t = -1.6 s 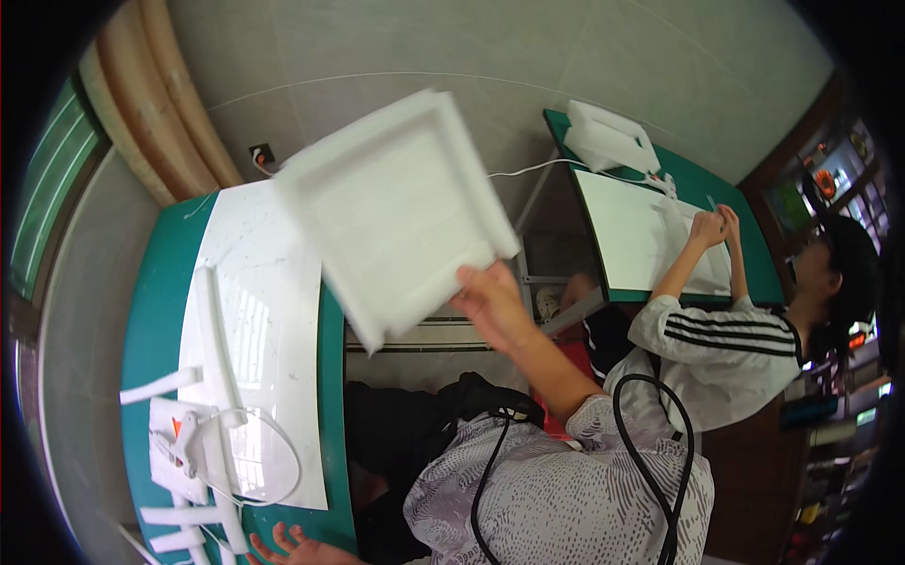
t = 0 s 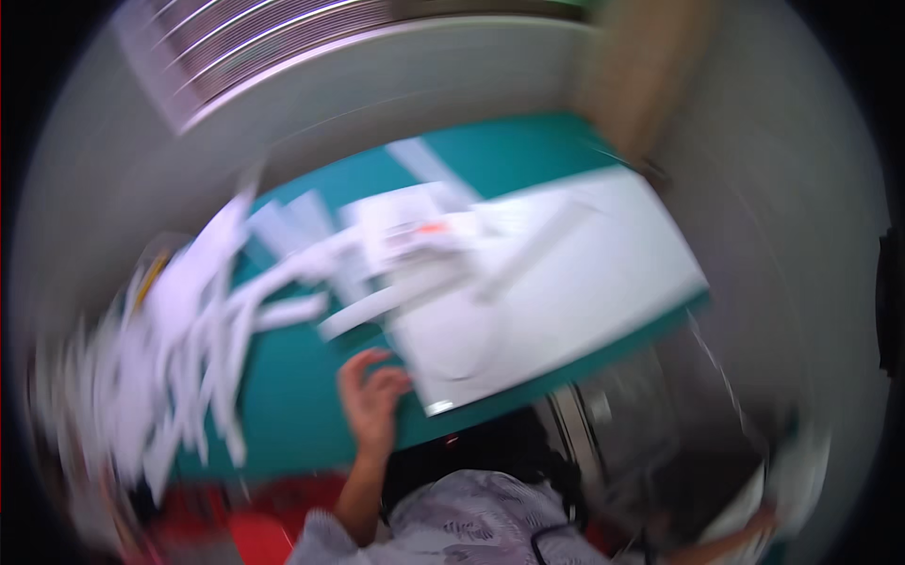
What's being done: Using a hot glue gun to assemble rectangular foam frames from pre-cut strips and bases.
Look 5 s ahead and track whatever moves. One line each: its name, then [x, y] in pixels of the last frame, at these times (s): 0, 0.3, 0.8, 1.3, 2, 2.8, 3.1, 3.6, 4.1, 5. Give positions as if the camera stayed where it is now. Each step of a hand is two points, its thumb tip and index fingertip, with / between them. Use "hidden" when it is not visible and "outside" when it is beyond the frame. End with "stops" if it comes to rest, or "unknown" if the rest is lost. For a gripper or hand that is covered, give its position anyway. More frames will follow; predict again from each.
foam base panel with two edge strips: hidden [140, 411] [140, 411] [140, 402] [330, 423] [343, 413] stops
white foam strip: [242, 434] [242, 434] [242, 434] [242, 434] [242, 434] [242, 434] [242, 434] [217, 423] [231, 448] [274, 441]
left hand: [396, 384]/[368, 349] [305, 419]/[286, 403] [176, 422]/[173, 420] [148, 409]/[155, 417] [312, 443]/[302, 430] [217, 410]/[208, 403] [213, 410]/[203, 404] [238, 459]/[213, 441] [258, 484]/[235, 461] [288, 463]/[266, 442]
right hand: [659, 421]/[698, 413] [765, 382]/[763, 374] [630, 311]/[627, 301] [624, 336]/[622, 325] [576, 302]/[571, 296] [577, 321]/[573, 318] [575, 324]/[571, 319] [573, 326]/[569, 321] [571, 325]/[567, 319] [452, 375]/[444, 354]

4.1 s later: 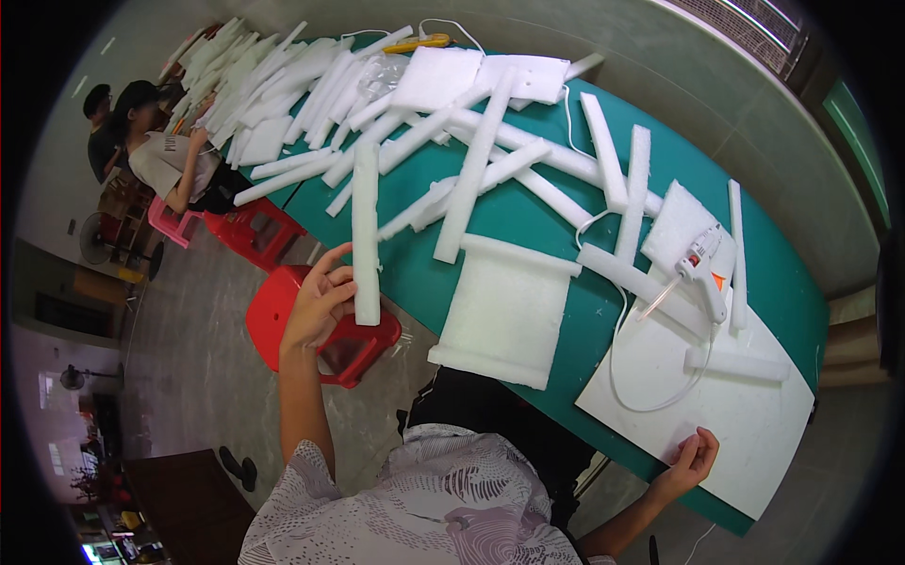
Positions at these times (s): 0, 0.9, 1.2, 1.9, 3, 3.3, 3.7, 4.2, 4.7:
foam base panel with two edge strips: [506, 311] [506, 311] [506, 311] [518, 325] [512, 330] [426, 290] [412, 269] [292, 272] [297, 266]
white foam strip: [366, 233] [418, 268] [435, 274] [460, 266] [458, 268] [352, 241] [359, 194] [339, 145] [346, 130]
left hand: [355, 283]/[351, 244] [409, 297]/[403, 259] [431, 302]/[421, 258] [456, 311]/[450, 262] [478, 319]/[454, 244] [386, 282]/[356, 222] [369, 267]/[363, 222] [319, 239]/[340, 230] [319, 230]/[343, 213]
right hand: [696, 436]/[698, 429] [621, 383]/[632, 362] [555, 354]/[576, 315] [571, 350]/[597, 311] [567, 365]/[591, 324] [580, 362]/[592, 329] [626, 385]/[629, 368] [629, 393]/[633, 381] [629, 398]/[633, 388]

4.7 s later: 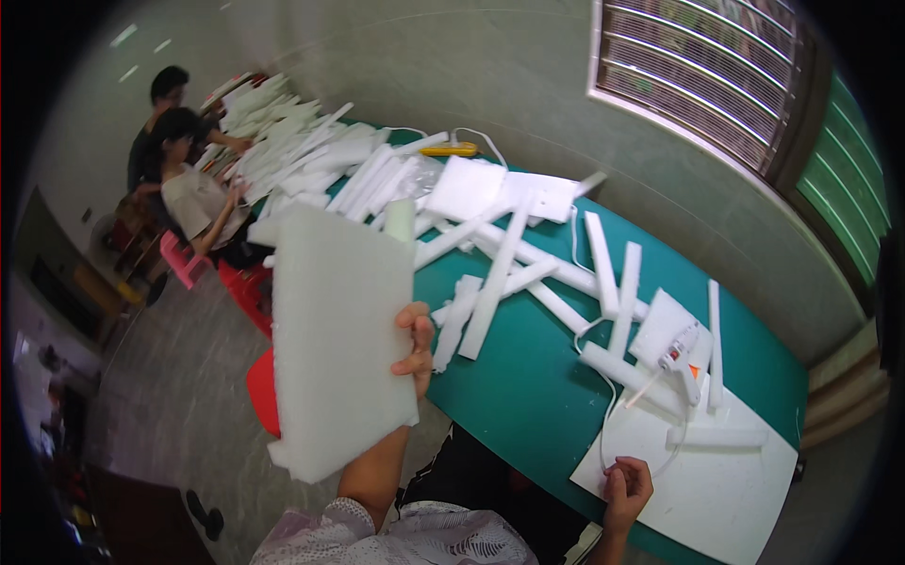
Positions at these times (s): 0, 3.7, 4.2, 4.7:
foam base panel with two edge strips: [344, 339] [519, 408] stops
white foam strip: [402, 233] [474, 356] stops
left hand: [362, 312]/[389, 301] [483, 391]/[472, 340] stops

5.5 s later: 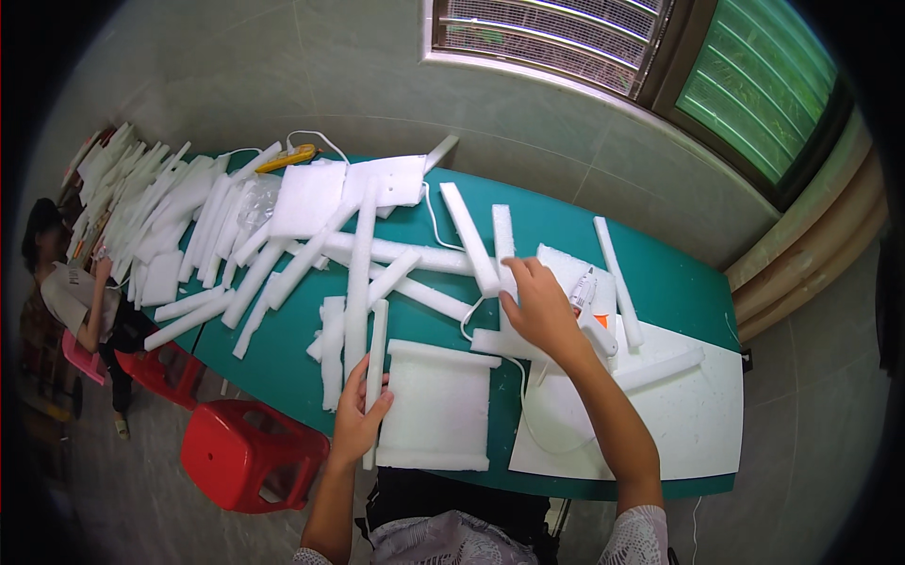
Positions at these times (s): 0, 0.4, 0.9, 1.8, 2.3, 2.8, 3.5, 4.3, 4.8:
foam base panel with two edge strips: [437, 405] [437, 405] [420, 409] [433, 402] [400, 388] [356, 394] [372, 404] [413, 419] [414, 417]
white foam strip: [375, 376] [375, 376] [352, 374] [360, 378] [342, 344] [297, 341] [321, 341] [365, 384] [367, 386]
white foam strip: [505, 258] [510, 250] [546, 339] [506, 395] [535, 392] [458, 399] stops
white hot glue gun with orange trigger: [585, 304] [585, 304] [585, 304] [585, 304] [585, 304] [585, 304] [594, 306] [539, 376] [546, 389]
left hand: [391, 396]/[370, 355] [389, 393]/[369, 354] [377, 400]/[349, 355] [384, 398]/[353, 354] [364, 395]/[353, 356] [324, 404]/[312, 367] [342, 407]/[334, 368] [376, 415]/[373, 375] [378, 414]/[374, 374]
right hand: [508, 295]/[508, 265] [509, 286]/[514, 228] [544, 386]/[560, 316] [514, 443]/[518, 382] [558, 430]/[549, 375] [538, 399]/[540, 372] [605, 327]/[609, 306] [548, 416]/[525, 382] [553, 435]/[533, 393]

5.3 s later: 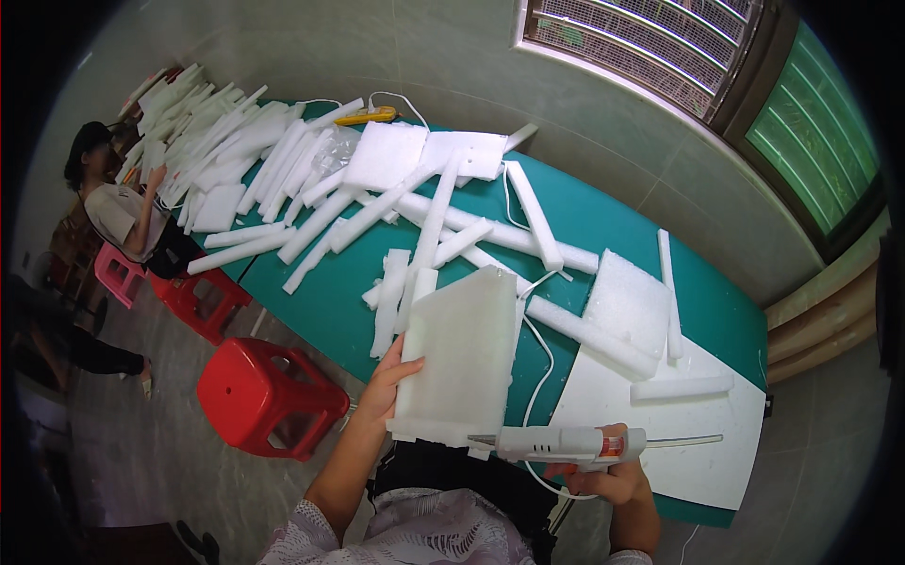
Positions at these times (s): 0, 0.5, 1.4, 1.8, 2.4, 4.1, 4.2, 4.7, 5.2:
foam base panel with two edge strips: [450, 369] [447, 355] [369, 345] [401, 357] [436, 371] [455, 376] [455, 375] [456, 374] [462, 376]
white foam strip: [412, 339] [409, 336] [311, 286] [335, 326] [363, 337] hidden [373, 321] [376, 318] [383, 321]
white foam strip: [501, 373] [501, 373] [495, 376] [516, 362] [515, 370] [531, 382] [532, 381] stops
white hot glue gun with orange trigger: [573, 446] [594, 444] [639, 327] stops
right hand: [576, 479]/[555, 464] [596, 483]/[576, 456] [492, 403]/[512, 365] [527, 412]/[547, 350] [518, 420]/[538, 358] [535, 424]/[554, 367] [535, 424]/[553, 367] [538, 423]/[557, 369] [536, 424]/[558, 377]

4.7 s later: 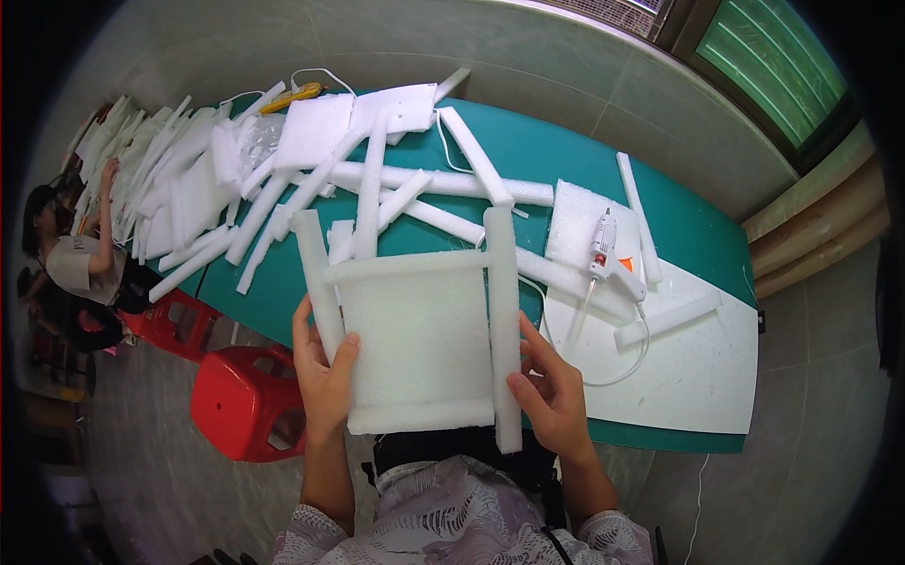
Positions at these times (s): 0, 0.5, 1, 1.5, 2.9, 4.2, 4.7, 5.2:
foam base panel with two edge strips: [416, 340] [423, 341] [429, 354] [441, 363] [428, 342] [441, 311] [446, 316] [435, 316]
white foam strip: [324, 299] [332, 301] [343, 310] [357, 312] [380, 268] [301, 204] [348, 254] [340, 259]
white foam strip: [503, 329] [508, 329] [516, 350] [529, 367] [502, 381] [437, 359] [446, 358] [455, 357]
left hand: [355, 334]/[314, 291] [361, 335]/[322, 292] [366, 341]/[329, 295] [380, 349]/[345, 299] [388, 312]/[376, 252] [323, 280]/[296, 196] [372, 333]/[325, 227] [369, 335]/[333, 239]
right hand: [513, 377]/[523, 315] [512, 378]/[526, 324] [541, 353]/[545, 294] [556, 341]/[556, 277] [660, 356]/[665, 332] [510, 354]/[511, 290] [529, 355]/[524, 294] [616, 284]/[618, 257]

